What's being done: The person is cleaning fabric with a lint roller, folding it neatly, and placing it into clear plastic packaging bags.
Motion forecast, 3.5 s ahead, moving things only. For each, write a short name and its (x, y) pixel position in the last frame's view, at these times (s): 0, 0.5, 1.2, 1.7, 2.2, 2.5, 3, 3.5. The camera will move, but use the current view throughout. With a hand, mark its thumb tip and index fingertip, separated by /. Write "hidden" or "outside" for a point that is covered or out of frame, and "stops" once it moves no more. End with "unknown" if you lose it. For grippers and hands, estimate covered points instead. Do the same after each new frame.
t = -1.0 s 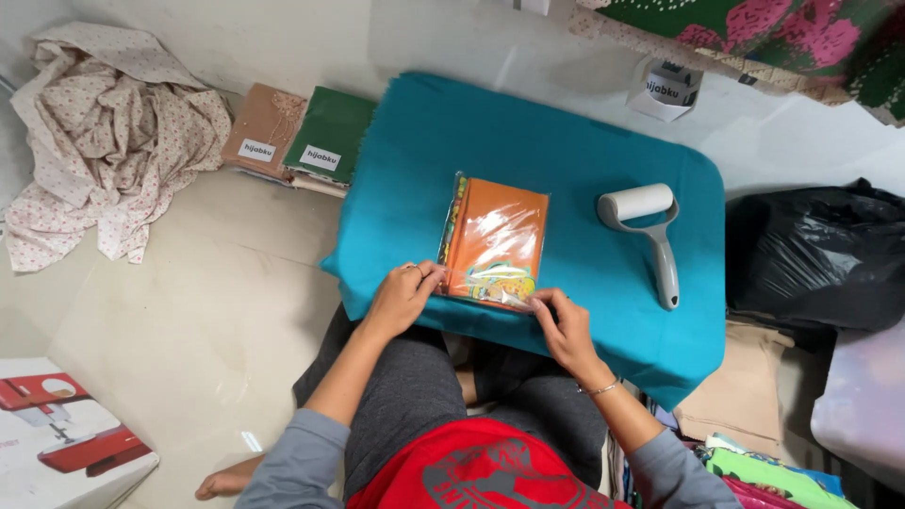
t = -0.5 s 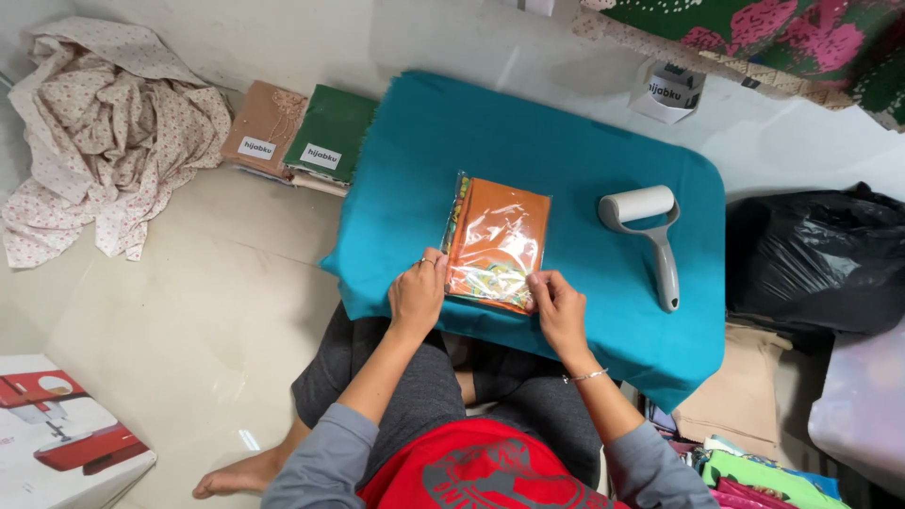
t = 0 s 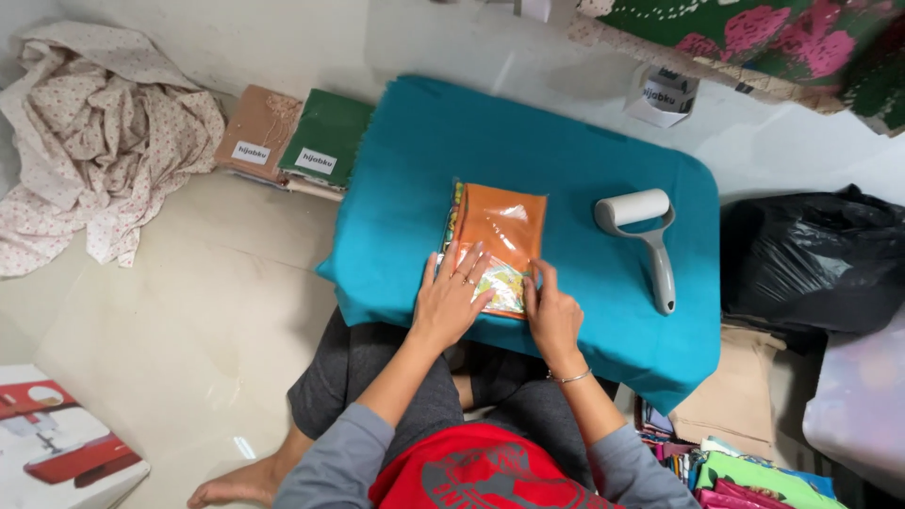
left hand: (492, 292)/(488, 255) (488, 274)/(487, 238) (488, 274)/(489, 230) (487, 273)/(489, 229) (491, 272)/(479, 230) (492, 273)/(480, 232) (476, 325)/(476, 288) (474, 214)/(449, 230)
right hand: (528, 283)/(534, 265) (485, 238)/(491, 206) (485, 238)/(488, 205) (484, 238)/(485, 207) (462, 221)/(465, 191) (463, 219)/(465, 191) (515, 308)/(513, 298) (545, 250)/(559, 194)

